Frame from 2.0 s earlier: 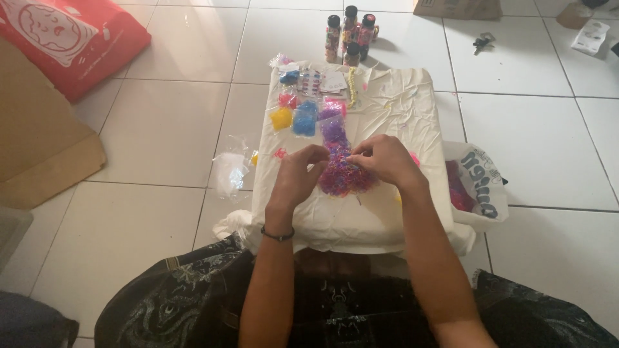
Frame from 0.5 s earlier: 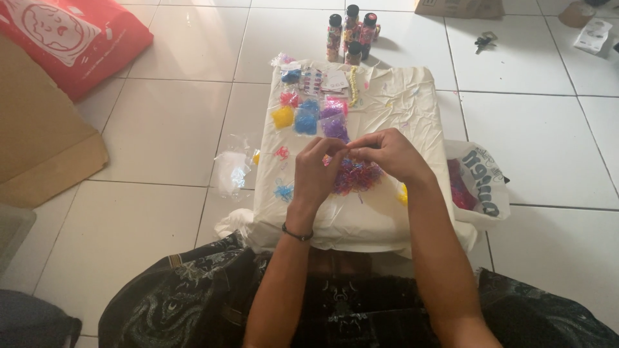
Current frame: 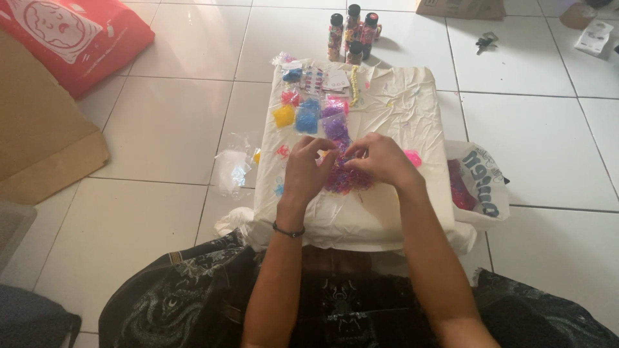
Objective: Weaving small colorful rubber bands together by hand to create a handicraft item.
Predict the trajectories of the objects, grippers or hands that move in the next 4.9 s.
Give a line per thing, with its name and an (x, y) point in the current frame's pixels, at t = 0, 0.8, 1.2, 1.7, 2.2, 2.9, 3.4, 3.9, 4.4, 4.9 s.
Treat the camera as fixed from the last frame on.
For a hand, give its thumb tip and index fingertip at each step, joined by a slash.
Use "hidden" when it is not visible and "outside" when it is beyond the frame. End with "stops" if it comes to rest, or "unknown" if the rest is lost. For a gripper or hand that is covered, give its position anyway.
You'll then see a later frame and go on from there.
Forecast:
small blue rubber band: hidden (352, 151) (350, 150) (356, 148) (330, 144) (289, 177) (288, 171) hidden hidden hidden
small purple rubber band: hidden hidden hidden hidden hidden (359, 153) (363, 150) (378, 151) (382, 134) (416, 126)
left hand: (334, 155)/(334, 148) (354, 159)/(351, 149) (341, 155)/(342, 152) (357, 155)/(353, 143) (327, 142)/(326, 139) (286, 180)/(285, 175) (285, 171)/(282, 167) (354, 156)/(352, 152) (367, 159)/(359, 155) (356, 202)/(362, 198)
right hand: (350, 167)/(347, 158) (354, 153)/(355, 149) (358, 151)/(357, 148) (355, 153)/(351, 155) (358, 153)/(343, 142) (370, 140)/(354, 131) (376, 138)/(361, 130) (380, 148)/(375, 137) (380, 128)/(381, 129) (414, 124)/(418, 125)

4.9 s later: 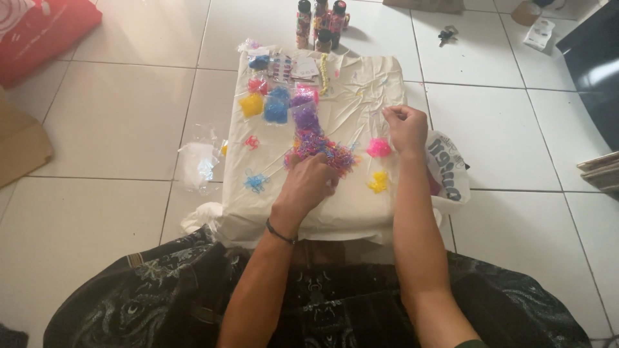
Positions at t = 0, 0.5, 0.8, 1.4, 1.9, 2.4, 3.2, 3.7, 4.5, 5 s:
small purple rubber band: (385, 112) (388, 99) (369, 98) (326, 130) (381, 111) (379, 112) stops
left hand: (328, 190)/(334, 186) (328, 186)/(331, 183) (326, 153)/(325, 153) (331, 138)/(321, 125) (306, 145)/(301, 142) (304, 143)/(310, 135) (293, 153)/(305, 132) (288, 144)/(299, 133) (296, 148)/(300, 138) (297, 151)/(298, 139)
right hand: (383, 111)/(387, 111) (389, 98)/(390, 97) (374, 98)/(371, 97) (332, 131)/(330, 132) (382, 111)/(383, 111) (352, 114)/(348, 107) (325, 142)/(310, 133) (332, 146)/(320, 135) (331, 146)/(321, 133) (336, 141)/(325, 124)

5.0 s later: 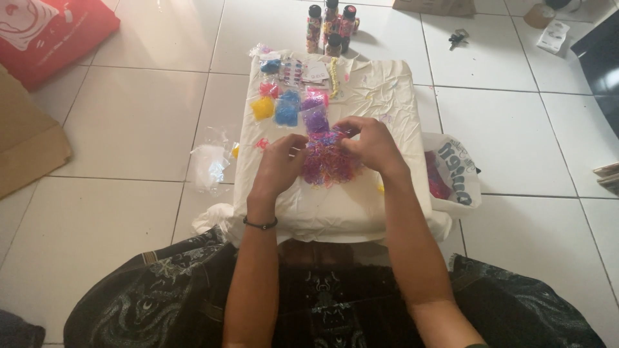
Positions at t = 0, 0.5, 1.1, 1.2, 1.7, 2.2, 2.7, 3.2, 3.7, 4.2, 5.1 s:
pile of mixed-color rubber bands: (329, 161) (323, 166) (308, 158) (312, 160) (331, 159) (332, 161) stops
left hand: (306, 154)/(307, 142) (296, 155)/(296, 154) (293, 150)/(293, 153) (294, 150)/(293, 153) (304, 157)/(298, 155) (307, 164)/(307, 158) (312, 157)/(309, 152) (314, 152)/(310, 146) (315, 151)/(313, 144) (314, 147)/(310, 143) (319, 147)/(312, 131)
right hand: (345, 145)/(334, 128) (324, 160)/(314, 149) (315, 162)/(313, 157) (317, 154)/(317, 150) (338, 143)/(331, 135) (334, 144)/(331, 136) (336, 141)/(332, 135) (338, 142)/(332, 135) (324, 144)/(319, 141) (327, 145)/(325, 144) (336, 138)/(332, 136)

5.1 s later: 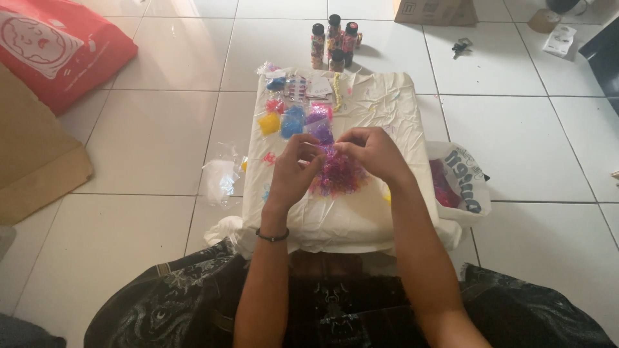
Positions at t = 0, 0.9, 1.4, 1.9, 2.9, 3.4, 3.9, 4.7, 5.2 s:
left hand: (324, 159)/(317, 143) (324, 174)/(322, 160) (317, 166)/(315, 161) (321, 163)/(320, 158) (322, 156)/(319, 152) (324, 158)/(319, 152) (328, 161)/(320, 146) (312, 162)/(307, 160) (323, 162)/(322, 154)
right hand: (340, 150)/(337, 148) (363, 146)/(360, 137) (338, 163)/(334, 150) (333, 160)/(326, 153) (327, 159)/(325, 156) (335, 154)/(335, 154) (334, 157)/(333, 158) (368, 135)/(367, 138) (362, 139)/(361, 142)

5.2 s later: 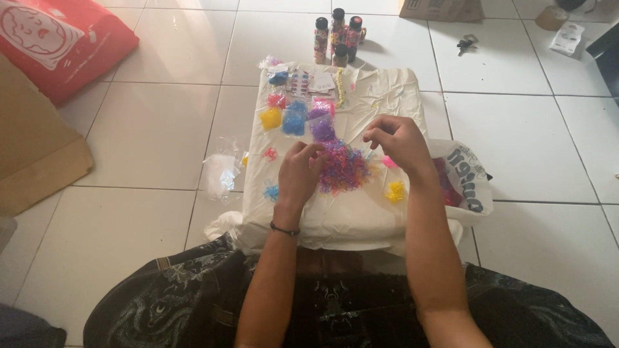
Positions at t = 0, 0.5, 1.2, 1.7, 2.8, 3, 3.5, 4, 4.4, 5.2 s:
small purple rubber band: hidden hidden hidden (329, 143) (327, 142) (326, 142) (329, 144) (325, 151) (336, 144) (394, 125)
left hand: (325, 157)/(325, 150) (327, 155)/(325, 153) (323, 150)/(321, 149) (324, 148)/(324, 147) (328, 145)/(326, 146) (325, 144)/(323, 145) (327, 153)/(325, 153) (318, 152)/(321, 153) (330, 149)/(334, 147) (322, 154)/(322, 149)
right hand: (366, 134)/(364, 138) (361, 138)/(359, 140) (351, 143)/(350, 143) (336, 145)/(333, 144) (330, 146)/(329, 144) (333, 145)/(331, 147) (333, 140)/(331, 149) (336, 148)/(334, 157) (341, 148)/(340, 150) (395, 123)/(398, 121)

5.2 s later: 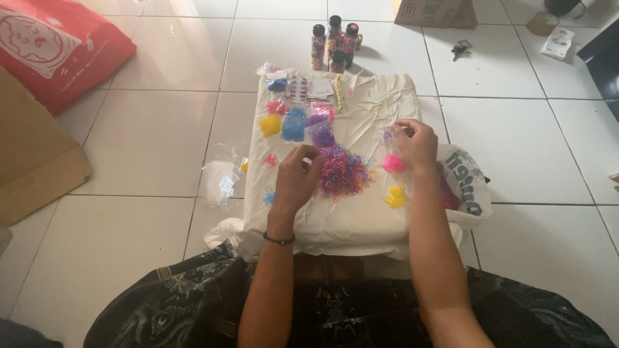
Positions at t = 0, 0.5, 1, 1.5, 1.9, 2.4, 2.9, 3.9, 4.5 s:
left hand: (321, 160)/(321, 155) (320, 169)/(315, 161) (315, 175)/(318, 165) (315, 172)/(316, 167) (327, 162)/(320, 157) (331, 159)/(327, 157) (305, 184)/(296, 184) (316, 164)/(313, 161) (324, 154)/(321, 150)
right hand: (393, 128)/(396, 126) (360, 159)/(358, 150) (341, 169)/(336, 159) (339, 177)/(332, 169) (334, 164)/(329, 153) (331, 162)/(329, 160) (348, 153)/(343, 148) (330, 160)/(326, 157) (330, 155)/(329, 152)

